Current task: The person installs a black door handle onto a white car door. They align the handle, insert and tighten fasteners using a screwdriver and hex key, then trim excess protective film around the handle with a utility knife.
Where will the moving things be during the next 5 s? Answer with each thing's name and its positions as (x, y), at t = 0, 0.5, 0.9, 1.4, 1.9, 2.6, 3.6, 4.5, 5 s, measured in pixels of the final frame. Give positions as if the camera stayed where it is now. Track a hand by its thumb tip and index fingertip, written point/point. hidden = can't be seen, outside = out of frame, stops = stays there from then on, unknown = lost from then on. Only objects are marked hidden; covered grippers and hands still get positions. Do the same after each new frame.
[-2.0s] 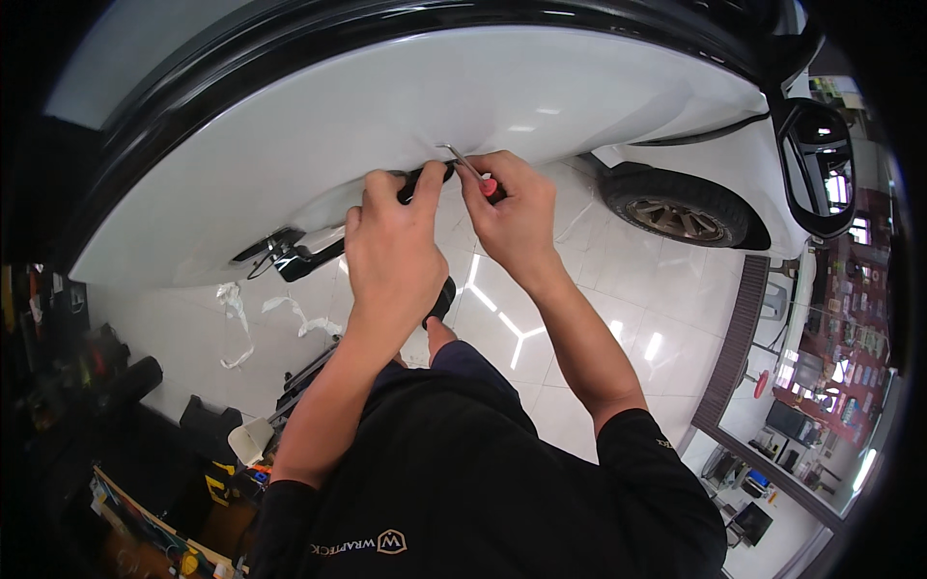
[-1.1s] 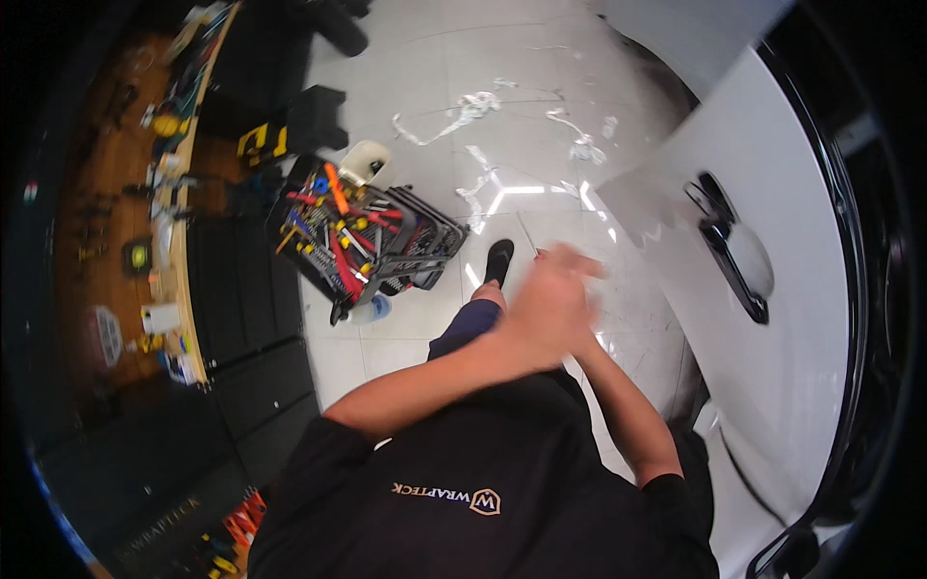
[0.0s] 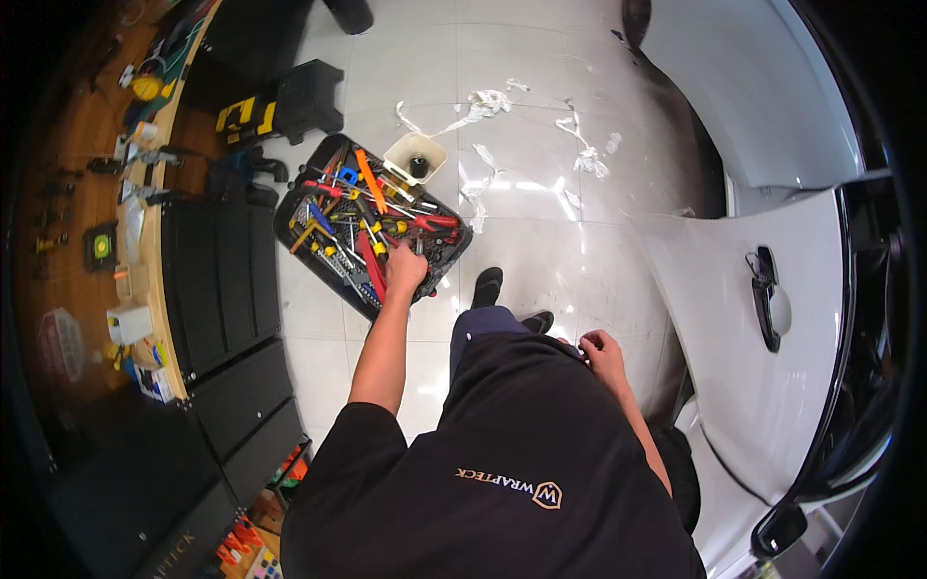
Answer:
black car door handle: (763, 316) (763, 316) (763, 316) (748, 312) (745, 313) (749, 322) (752, 325) stops
utility knife: hidden (382, 271) (724, 383) (757, 418) (772, 402) stops
left hand: (418, 247)/(409, 245) (383, 287)/(372, 275) (723, 388)/(725, 380) (755, 356)/(771, 349) (747, 355)/(766, 347) stops
right hand: (583, 340)/(582, 340) (606, 340)/(606, 336) (711, 401)/(727, 367) (749, 440)/(767, 408) (765, 408)/(781, 400) (770, 413)/(781, 399) (767, 409)/(780, 396) (773, 417)/(785, 396) (772, 419)/(783, 398)

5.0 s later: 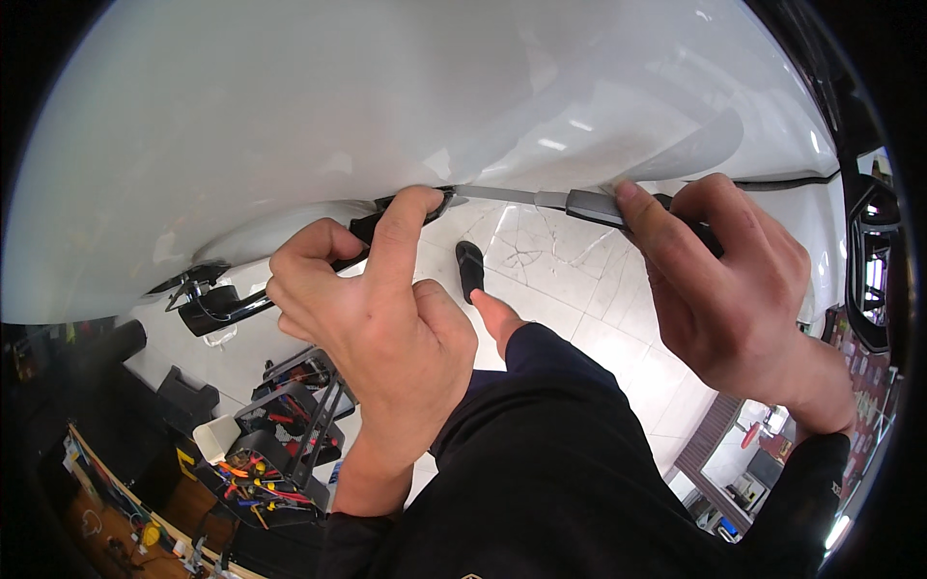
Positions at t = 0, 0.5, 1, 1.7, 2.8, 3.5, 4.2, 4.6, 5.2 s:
black car door handle: (333, 263) (301, 266) (309, 276) (309, 276) (303, 254) (298, 253) (296, 259) stops
utility knife: (605, 210) (657, 270) (302, 459) hidden hidden hidden hidden hidden hidden
left hand: (400, 298)/(414, 201) (422, 283)/(438, 196) (278, 456)/(282, 429) (237, 448)/(223, 439) (395, 265)/(428, 187) stops
right hand: (671, 239)/(632, 191) (640, 296)/(654, 253) (308, 476)/(291, 459) (492, 230)/(497, 204) (464, 187)/(470, 178) (455, 187)/(467, 181) (451, 188)/(462, 186) (448, 190)/(457, 185) (453, 194)/(465, 185)

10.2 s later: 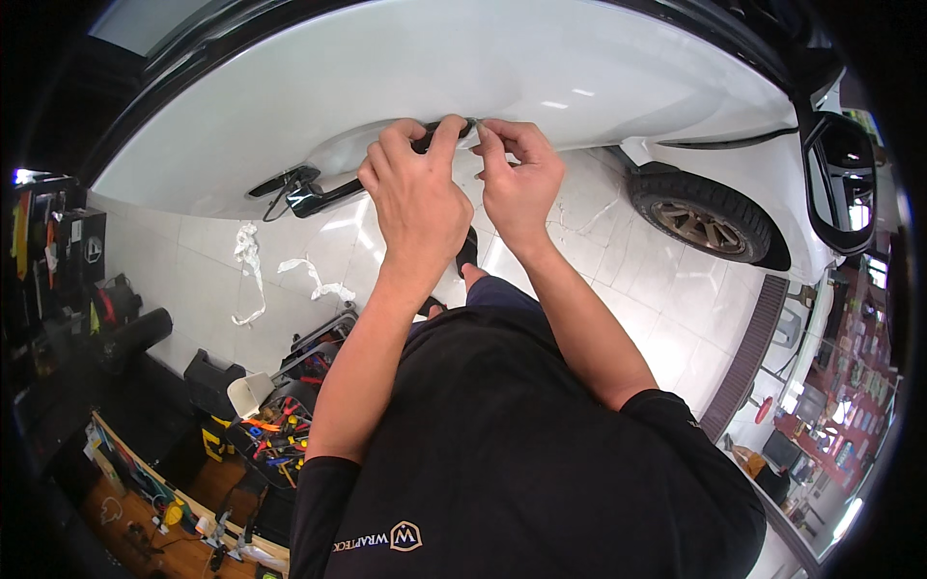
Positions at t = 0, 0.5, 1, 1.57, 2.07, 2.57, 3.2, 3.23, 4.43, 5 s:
left hand: (438, 175)/(455, 126) (435, 172)/(463, 118) (439, 176)/(465, 124) (443, 173)/(465, 122) (447, 162)/(464, 119) (450, 158)/(464, 118) (443, 169)/(463, 121) (443, 170)/(464, 122) (448, 166)/(465, 124) (454, 155)/(466, 119)

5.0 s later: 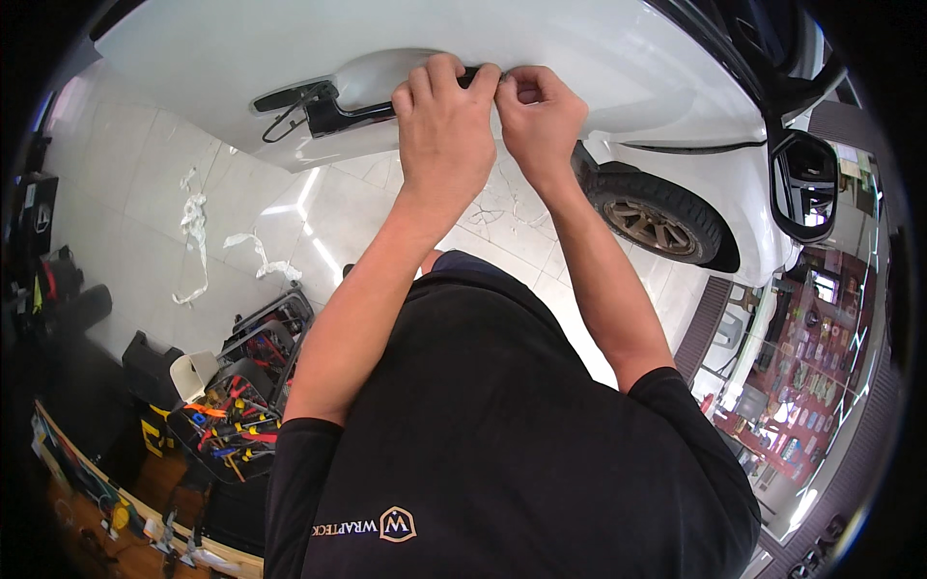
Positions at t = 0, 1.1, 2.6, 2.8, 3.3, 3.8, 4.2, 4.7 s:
black car door handle: (397, 107) (402, 106) (374, 122) (369, 126) (365, 133) (384, 118) (400, 104) (401, 109)
left hand: (470, 106)/(490, 75) (470, 110)/(492, 75) (437, 131)/(477, 77) (435, 131)/(473, 77) (435, 137)/(469, 81) (445, 130)/(460, 75) (284, 134)/(252, 120) (329, 133)/(298, 128)
right hand: (505, 77)/(508, 79) (504, 80)/(508, 83) (507, 118)/(514, 127) (499, 122)/(502, 125) (494, 126)/(502, 129) (498, 135)/(492, 140) (482, 85)/(443, 101) (428, 83)/(408, 90)

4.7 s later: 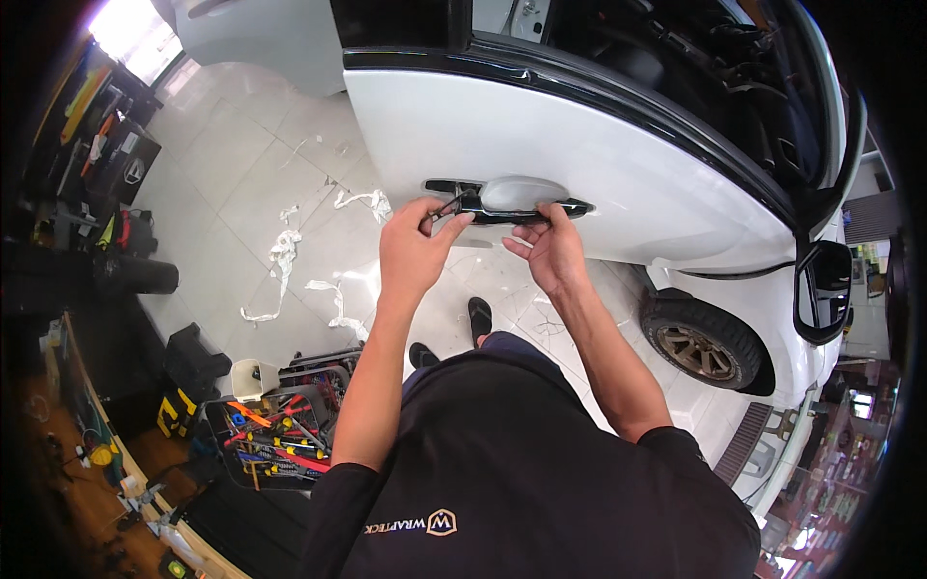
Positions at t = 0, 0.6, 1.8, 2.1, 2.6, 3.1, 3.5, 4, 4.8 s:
black car door handle: (519, 217) (518, 222) (522, 245) (530, 252) (511, 243) (519, 236) (515, 233) (523, 228) (519, 225)
left hand: (469, 221)/(443, 209) (462, 195)/(458, 212) (458, 234)/(466, 249) (472, 240)/(478, 255) (449, 226)/(452, 240) (470, 220)/(467, 212) (452, 222)/(444, 213) (439, 236)/(435, 230) (505, 252)/(476, 228)
right hand: (542, 202)/(526, 203) (540, 212)/(525, 218) (545, 223)/(524, 230) (549, 224)/(537, 231) (530, 221)/(515, 227) (541, 217)/(511, 221) (571, 243)/(546, 250) (541, 278)/(528, 278) (581, 214)/(556, 210)

